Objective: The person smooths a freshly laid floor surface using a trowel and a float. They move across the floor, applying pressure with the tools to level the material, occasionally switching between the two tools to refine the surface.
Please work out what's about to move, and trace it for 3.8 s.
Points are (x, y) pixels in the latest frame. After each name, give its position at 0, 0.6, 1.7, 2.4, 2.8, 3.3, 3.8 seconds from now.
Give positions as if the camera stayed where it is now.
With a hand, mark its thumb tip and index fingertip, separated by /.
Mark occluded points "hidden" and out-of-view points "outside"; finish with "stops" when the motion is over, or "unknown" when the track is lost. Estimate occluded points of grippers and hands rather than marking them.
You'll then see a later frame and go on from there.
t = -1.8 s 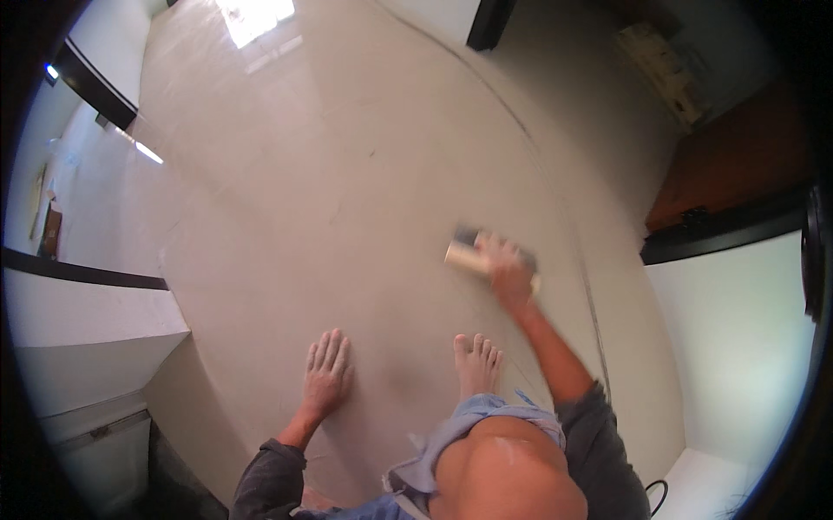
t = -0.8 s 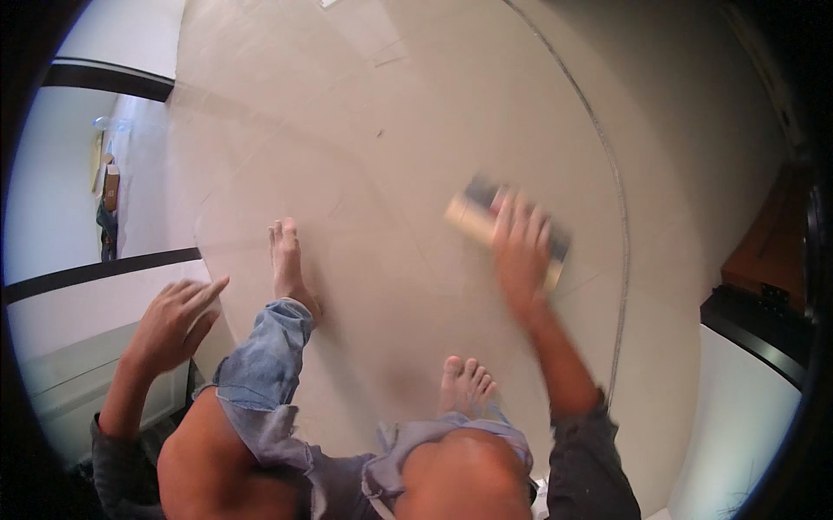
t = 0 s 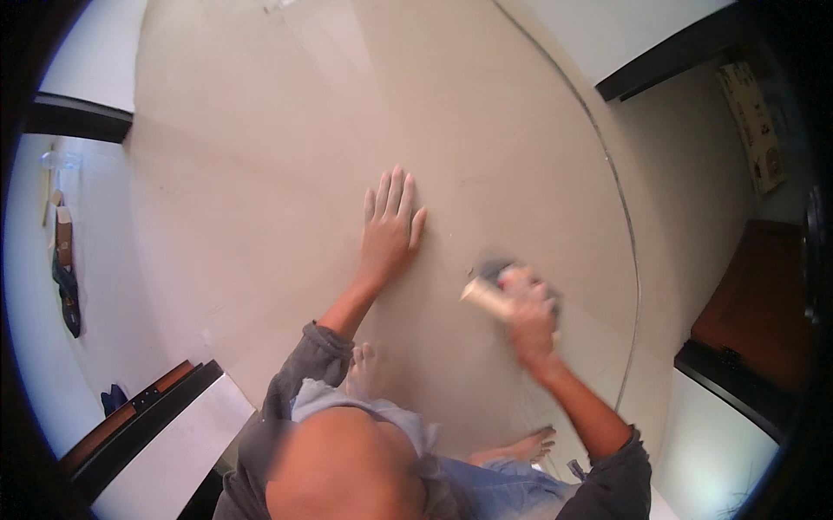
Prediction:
wide metal scraper with wooden handle: (510, 298) (547, 209) (499, 331) (515, 277) (421, 193) (329, 259) (268, 264)
left hand: (423, 216)/(410, 179) (471, 423)/(484, 419) (327, 203)/(335, 194) (315, 269)/(285, 242) (423, 279)/(410, 239) (256, 326)/(229, 321) (260, 341)/(234, 340)
right hand: (520, 305)/(515, 274) (536, 241)/(544, 209) (503, 347)/(519, 318) (528, 307)/(530, 269) (417, 189)/(439, 166) (334, 270)/(339, 223) (274, 272)/(248, 218)

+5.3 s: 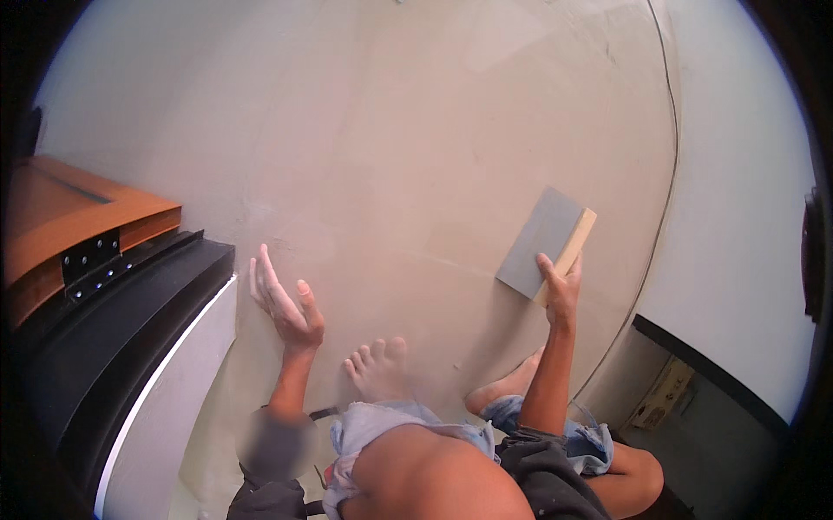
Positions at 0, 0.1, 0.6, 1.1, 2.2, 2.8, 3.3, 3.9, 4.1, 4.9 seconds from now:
wide metal scraper with wooden handle: (547, 247) (536, 242) (567, 253) (563, 260) (579, 263) (569, 256) (545, 241) (516, 227) (518, 223) (467, 201)
right hand: (543, 255)/(562, 240) (528, 251)/(554, 235) (548, 255)/(577, 240) (557, 265)/(584, 257) (565, 263)/(593, 256) (553, 258)/(582, 249) (532, 247)/(568, 235) (504, 235)/(544, 224) (498, 232)/(541, 221) (452, 211)/(501, 198)

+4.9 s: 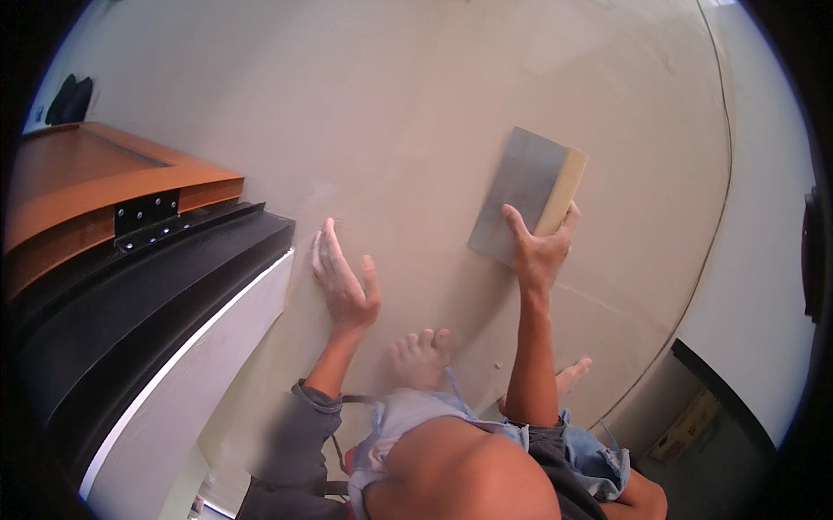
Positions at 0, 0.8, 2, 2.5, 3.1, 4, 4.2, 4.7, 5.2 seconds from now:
wide metal scraper with wooden handle: (527, 199) (457, 127) (350, 261) (344, 255) (344, 255) (339, 252) (341, 251) (341, 247) (333, 243)
left hand: (367, 261)/(327, 227) (373, 260)/(331, 227) (354, 322)/(328, 282) (348, 320)/(324, 272) (350, 317)/(326, 275) (352, 315)/(324, 272) (352, 314)/(324, 271) (354, 309)/(323, 266) (354, 306)/(321, 266)
right hand: (512, 207)/(560, 199) (458, 157)/(485, 143) (373, 239)/(348, 217) (370, 230)/(346, 209) (369, 231)/(348, 210) (361, 226)/(341, 203) (359, 224)/(339, 203) (354, 214)/(333, 203) (350, 215)/(333, 202)

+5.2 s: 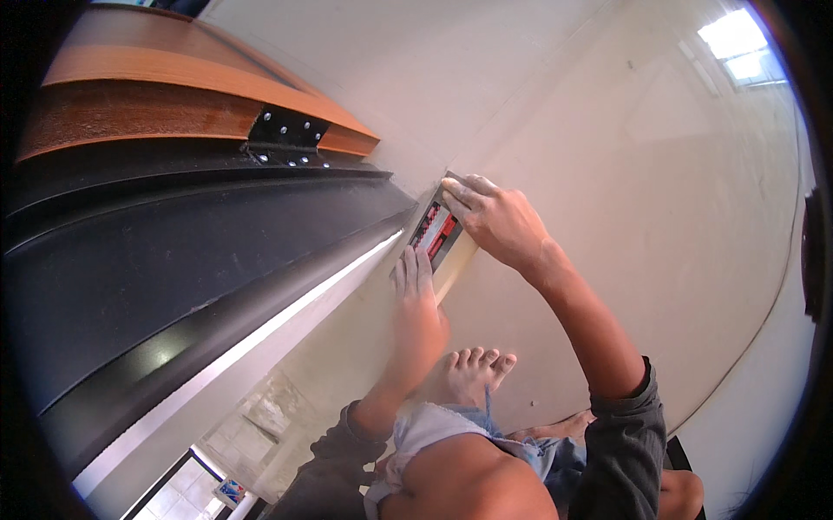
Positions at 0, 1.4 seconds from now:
wide metal scraper with wooden handle: (441, 238) (705, 446)
left hand: (435, 304)/(420, 254) (532, 235)/(542, 190)
right hand: (470, 218)/(458, 200) (697, 480)/(703, 471)

